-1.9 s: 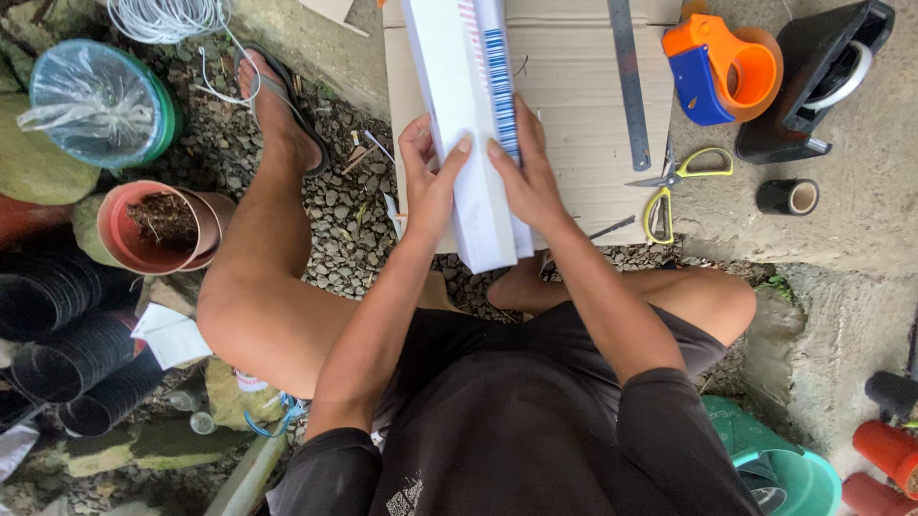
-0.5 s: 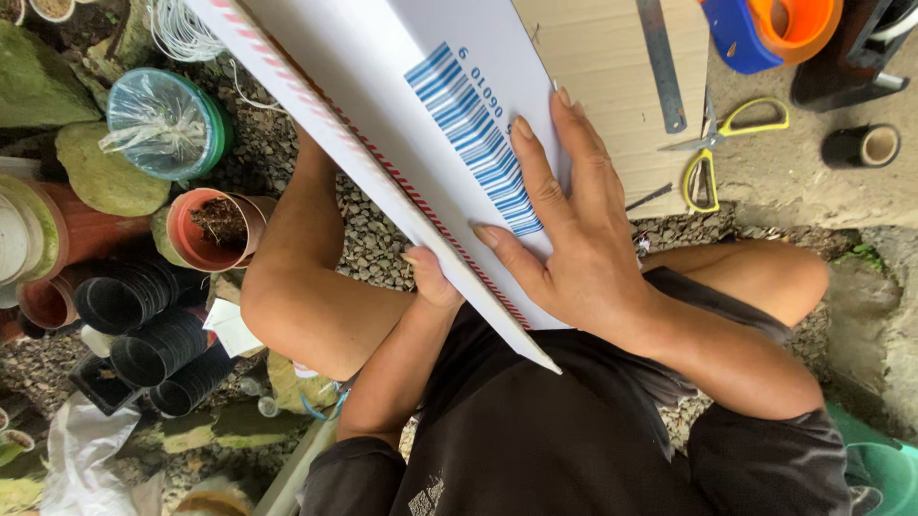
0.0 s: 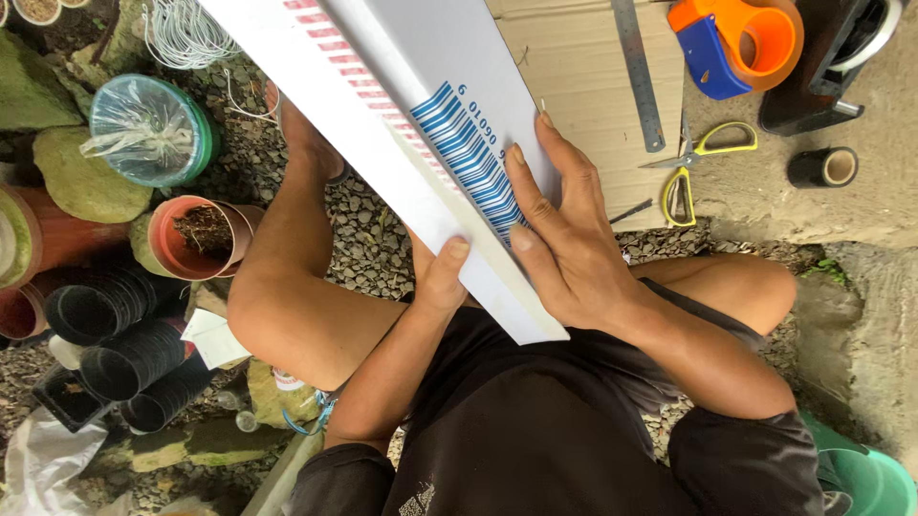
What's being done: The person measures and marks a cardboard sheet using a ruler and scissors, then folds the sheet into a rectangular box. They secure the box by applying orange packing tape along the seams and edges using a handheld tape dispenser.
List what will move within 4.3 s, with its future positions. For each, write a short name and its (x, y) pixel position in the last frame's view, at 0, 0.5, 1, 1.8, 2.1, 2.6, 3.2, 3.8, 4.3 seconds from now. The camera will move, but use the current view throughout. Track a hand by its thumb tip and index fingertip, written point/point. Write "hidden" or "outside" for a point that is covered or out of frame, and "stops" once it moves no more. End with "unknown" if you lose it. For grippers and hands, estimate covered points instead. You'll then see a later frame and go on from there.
long white cardboard box with barcode and red-black printed side: (416, 122) (421, 113) (486, 172) (511, 273) (524, 279) (498, 108) (475, 107) (473, 111) (486, 139)
left hand: (461, 244)/(431, 181) (478, 223)/(462, 166) (534, 252)/(521, 203) (492, 200)/(426, 172) (512, 223)/(465, 178) (514, 247)/(442, 140) (481, 179)/(463, 127) (476, 164)/(462, 130) (447, 107)/(499, 98)
right hand: (505, 238)/(510, 151) (502, 256)/(522, 159) (546, 247)/(576, 132) (536, 161)/(539, 127) (530, 203)/(530, 164) (516, 251)/(551, 141) (510, 220)/(538, 108) (505, 209)/(543, 109) (520, 135)/(533, 75)

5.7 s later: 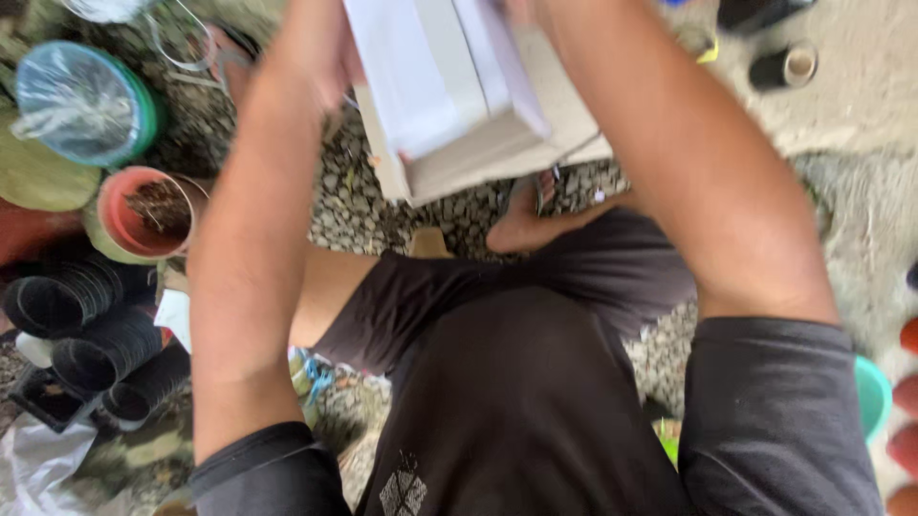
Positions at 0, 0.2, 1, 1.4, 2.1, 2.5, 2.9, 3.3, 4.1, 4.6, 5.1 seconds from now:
long white cardboard box with barcode and red-black printed side: (438, 50) (435, 56) outside outside outside outside (483, 41) (471, 54) (479, 51) (514, 31) (506, 30)
left hand: outside outside (391, 170)/(353, 150) (382, 83)/(398, 72) (385, 77)/(397, 60) (381, 88)/(392, 64) (407, 124)/(423, 112) (399, 133)/(414, 127) (361, 109)/(376, 107) (387, 108)/(402, 109) (393, 119)/(405, 110)
right hand: outside/(404, 3) outside outside outside outside outside (498, 21)/outside (469, 30)/(530, 8) (451, 58)/(522, 72) (475, 148)/(417, 79) (451, 147)/(405, 97)

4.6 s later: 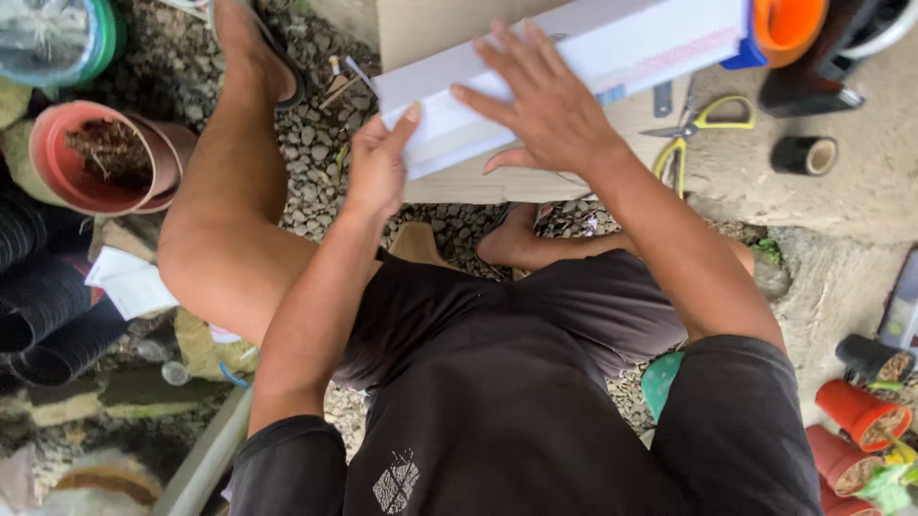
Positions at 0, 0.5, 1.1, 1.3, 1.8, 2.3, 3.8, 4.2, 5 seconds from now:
long white cardboard box with barcode and red-black printed side: (567, 64) (562, 65) (566, 70) (560, 68) (482, 50) (496, 17) outside stops
orange and blue handheld tape dispenser: (775, 29) (775, 29) (775, 29) (775, 29) (775, 29) outside (508, 167) (514, 161) (513, 157)
left hand: (412, 110)/(426, 112) (418, 127)/(431, 117) (416, 131)/(430, 119) (416, 133)/(427, 118) (372, 128)/(382, 108) (386, 114)/(394, 97) (442, 106)/(461, 92) (444, 108)/(462, 96) (446, 114)/(466, 104)
right hand: (496, 173)/(454, 91) (474, 169)/(440, 111) (479, 171)/(438, 117) (482, 170)/(438, 118) (644, 118)/(683, 90) (710, 1)/outside (536, 161)/(524, 154) (533, 155)/(531, 163) (527, 149)/(529, 157)

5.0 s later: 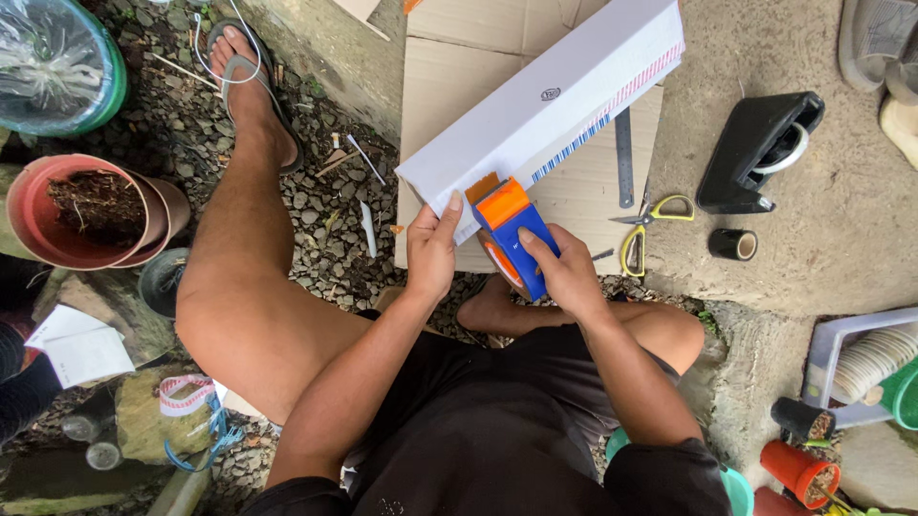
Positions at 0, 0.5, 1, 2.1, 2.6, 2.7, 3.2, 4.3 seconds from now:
long white cardboard box with barcode and red-black printed side: (549, 110) (555, 118) (552, 118) (549, 116) (548, 113) (546, 116) (546, 113) (521, 112)
orange and blue handheld tape dispenser: (516, 241) (521, 244) (519, 242) (520, 241) (515, 239) (515, 240) (514, 239) (524, 279)
left hand: (453, 201)/(468, 193) (461, 211)/(474, 201) (460, 206)/(473, 202) (468, 202)/(471, 198) (473, 193)/(471, 186) (472, 194)/(468, 190) (470, 194)/(470, 186) (448, 185)/(445, 171)
right hand: (523, 234)/(520, 240) (527, 230)/(535, 253) (523, 231)/(532, 252) (524, 235)/(524, 248) (520, 236)/(522, 242) (519, 235)/(520, 239) (519, 235)/(519, 241) (530, 274)/(531, 274)

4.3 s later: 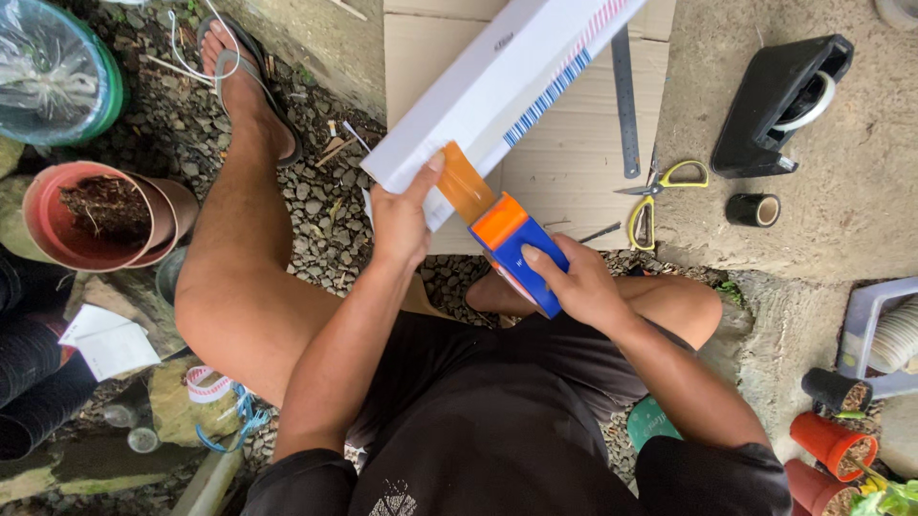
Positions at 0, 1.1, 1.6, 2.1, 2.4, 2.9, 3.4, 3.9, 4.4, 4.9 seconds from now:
long white cardboard box with barcode and red-black printed side: (509, 79) (526, 83) (535, 65) stops
orange and blue handheld tape dispenser: (521, 257) (512, 232) (510, 213) (506, 205) (505, 206) (504, 204) (505, 205) (506, 206) (512, 209) (515, 207)
left hand: (437, 163)/(435, 149) (443, 140)/(448, 128) (449, 122)/(453, 110) (456, 134)/(454, 122) (470, 156)/(459, 146) (472, 158)/(465, 149) (476, 167)/(469, 155) (477, 177)/(468, 166) (479, 180)/(477, 172) (481, 178)/(482, 171)
right hand: (528, 252)/(532, 251) (513, 231)/(531, 224) (495, 238)/(525, 177) (493, 225)/(522, 165) (491, 224)/(523, 167) (493, 225)/(524, 165) (491, 223)/(521, 166) (491, 226)/(523, 168) (496, 231)/(524, 173) (498, 224)/(516, 170)

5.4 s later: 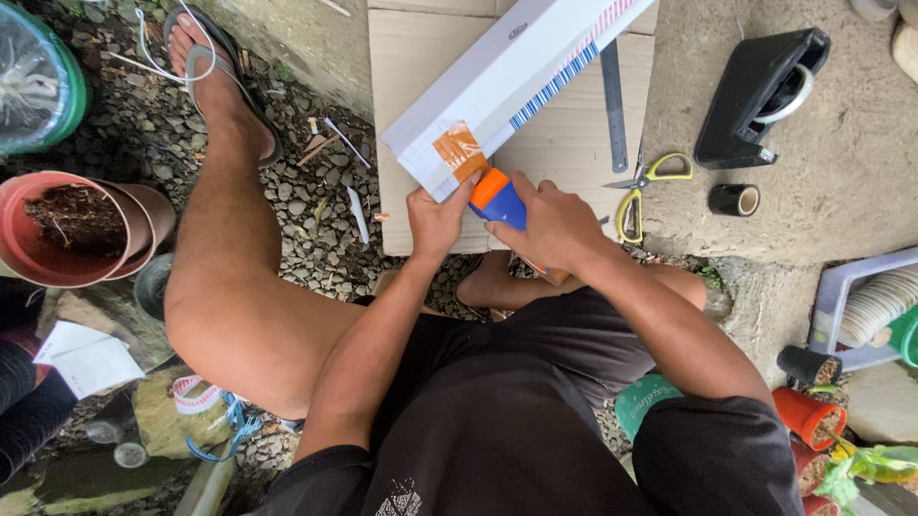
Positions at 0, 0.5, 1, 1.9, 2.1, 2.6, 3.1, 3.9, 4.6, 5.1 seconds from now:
long white cardboard box with barcode and red-black printed side: (524, 63) (519, 66) (522, 59) (517, 57) (514, 58) (520, 58) (522, 61) (522, 59) (523, 43) (517, 49)
orange and blue handheld tape dispenser: (508, 209) (506, 210) (510, 202) (514, 197) (519, 204) (523, 202) (534, 211) (527, 214) (538, 207) (614, 114)
right hand: (493, 230)/(519, 170) (494, 231)/(512, 179) (495, 222)/(510, 155) (500, 222)/(514, 151) (498, 216)/(514, 169) (516, 231)/(516, 159) (512, 222)/(511, 171) (493, 213)/(513, 196) (504, 211)/(524, 211) (584, 147)/(631, 69)

